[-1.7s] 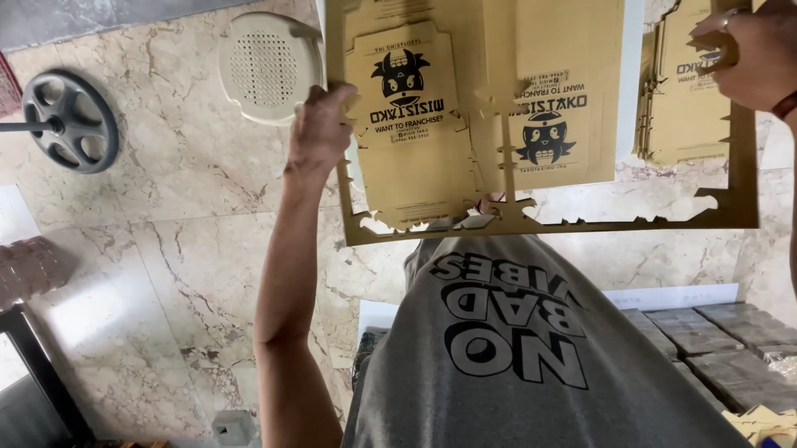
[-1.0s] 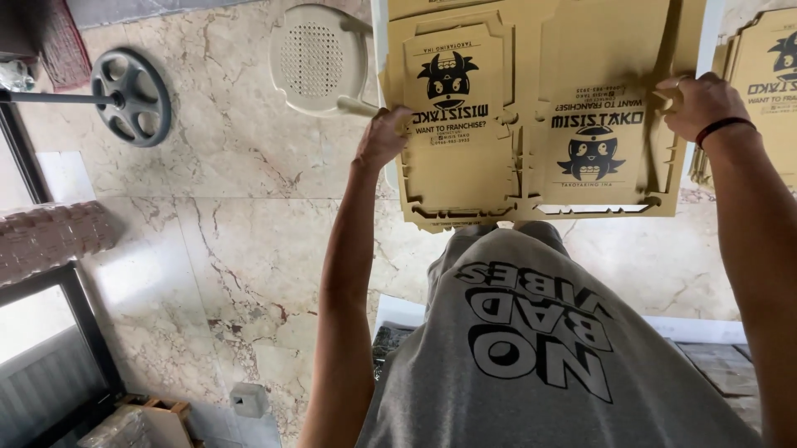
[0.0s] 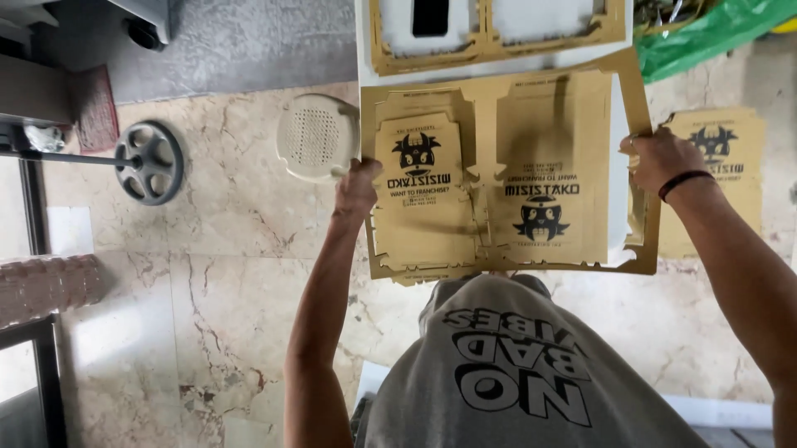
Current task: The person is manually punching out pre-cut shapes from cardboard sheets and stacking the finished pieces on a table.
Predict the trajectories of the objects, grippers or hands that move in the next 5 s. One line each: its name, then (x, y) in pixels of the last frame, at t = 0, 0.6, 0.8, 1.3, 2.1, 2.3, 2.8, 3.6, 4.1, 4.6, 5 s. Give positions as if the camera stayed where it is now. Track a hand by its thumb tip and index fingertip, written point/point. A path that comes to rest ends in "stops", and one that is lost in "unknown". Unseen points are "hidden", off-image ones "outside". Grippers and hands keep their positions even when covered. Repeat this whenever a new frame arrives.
brown cardboard offcut frame: (487, 19) (487, 19) (487, 19) (487, 19) outside outside outside outside outside outside outside
left hand: (369, 181)/(379, 174) (388, 179)/(396, 178) (382, 183)/(392, 174) (382, 116)/(368, 93) (398, 70)/(402, 51) (392, 52)/(398, 40) (396, 56)/(393, 46) (359, 27)/(373, 11) outside (362, 61)/(371, 31) (355, 11)/(344, 1)
right hand: (646, 171)/(621, 150) (603, 171)/(594, 155) (606, 171)/(592, 153) (587, 181)/(595, 162) (618, 28)/(629, 24) (625, 11)/(626, 11) (611, 22)/(613, 14) (624, 2)/(628, 1) (609, 26)/(609, 21) (611, 17)/(616, 12) outside

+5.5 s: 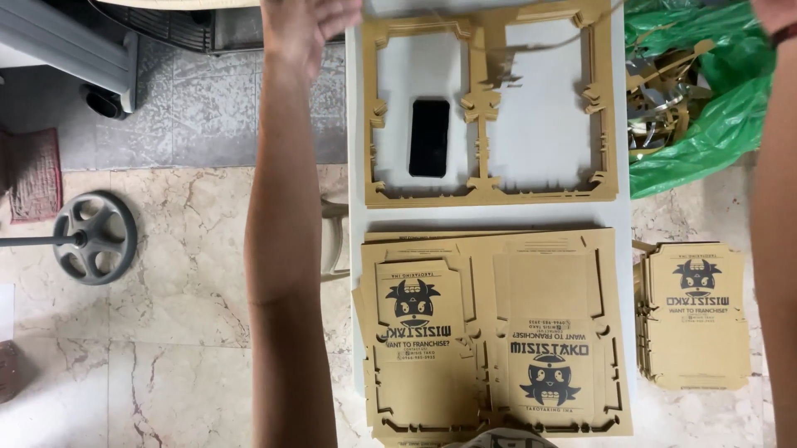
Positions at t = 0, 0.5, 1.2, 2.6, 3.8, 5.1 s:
brown cardboard offcut frame: (498, 44) (515, 48) (480, 104) (484, 104) (479, 162) (479, 162)
left hand: (312, 4)/outside (341, 97)/(338, 65) (368, 184)/(361, 167) (387, 169)/(362, 151) (368, 292)/(352, 265) (367, 345)/(374, 309)

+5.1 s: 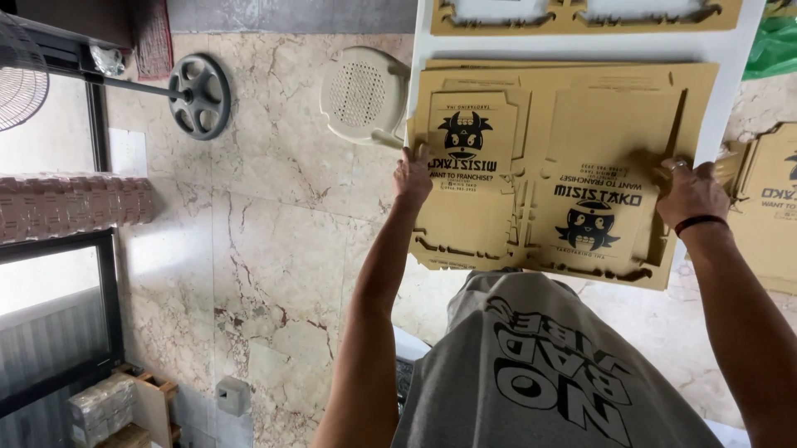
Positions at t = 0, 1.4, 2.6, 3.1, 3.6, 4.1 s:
left hand: (413, 172)/(425, 139) (416, 174)/(430, 146) (423, 150)/(425, 148) (423, 151)/(427, 148) (424, 157)/(424, 119) (418, 174)/(432, 152)

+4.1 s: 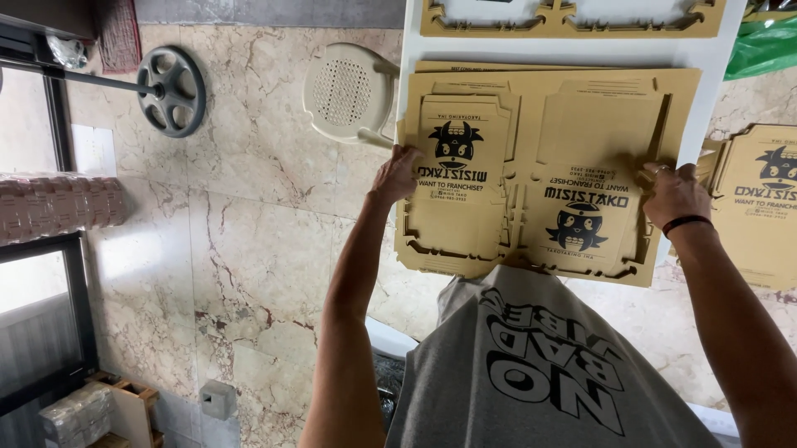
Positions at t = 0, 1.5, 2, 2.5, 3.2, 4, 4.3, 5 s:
brown cardboard offcut frame: (526, 172) (539, 170) outside outside outside outside stops
left hand: (409, 178)/(423, 157) (409, 156)/(422, 151) (393, 9)/outside outside outside outside (462, 17)/outside (405, 219)/(405, 210)
right hand: (664, 200)/(645, 165) (719, 197)/(698, 158) (791, 14)/outside outside outside (657, 67)/(697, 39) (581, 148)/(595, 146) (478, 220)/(491, 187)

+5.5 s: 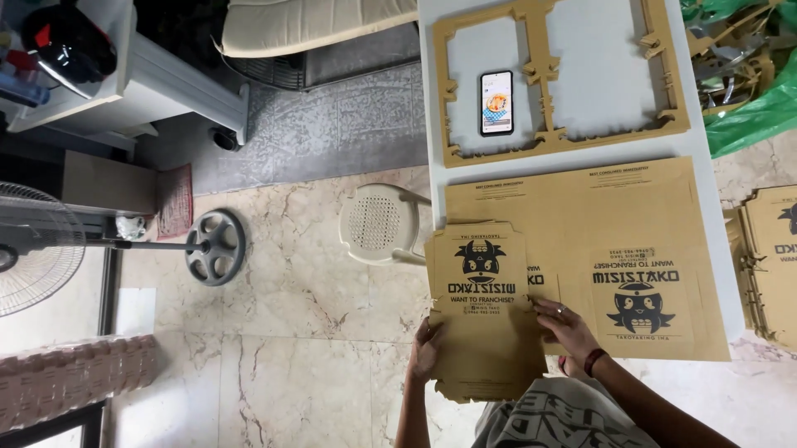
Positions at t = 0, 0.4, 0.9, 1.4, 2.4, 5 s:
stack of printed cardboard cutouts: (484, 310) (481, 305) (488, 315) (524, 313) outside outside
left hand: (445, 325)/(450, 318) (437, 314)/(441, 300) (441, 293)/(443, 288) (465, 298)/(471, 294) outside/(796, 314) (511, 105)/(475, 84)
right hand: (541, 319)/(538, 302) (526, 305)/(534, 289) (545, 299)/(536, 298) (581, 277)/(565, 286) outside (693, 322)/(735, 303)

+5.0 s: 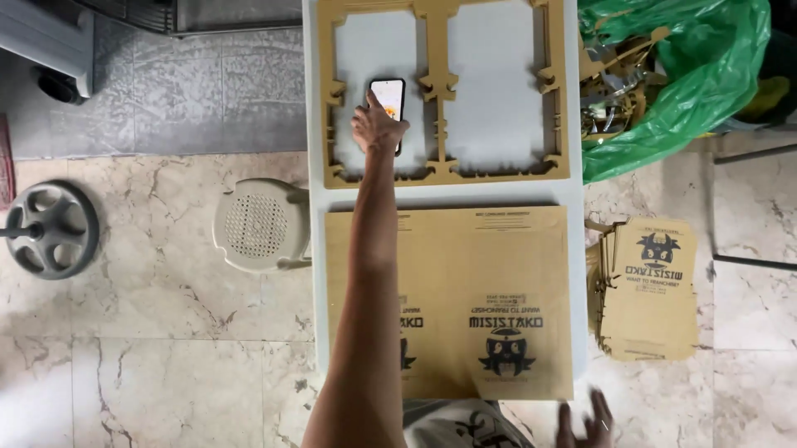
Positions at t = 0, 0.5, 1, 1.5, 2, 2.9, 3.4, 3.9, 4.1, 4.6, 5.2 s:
black smartphone: (386, 116) (475, 313) outside outside outside (505, 430) outside outside outside (503, 446) outside
left hand: (403, 122)/(365, 90) (490, 360)/(474, 288) (483, 439)/(459, 364) outside outside/(465, 437) outside/(464, 406) outside/(488, 435) outside/(473, 434) outside/(468, 432) outside/(448, 422) outside
right hand: (542, 387)/(577, 370) (509, 301)/(477, 283) outside/(538, 425) outside/(591, 422) outside/(524, 441) outside/(520, 420) outside/(561, 403) outside/(543, 417) outside/(535, 414) outside/(528, 406) outside

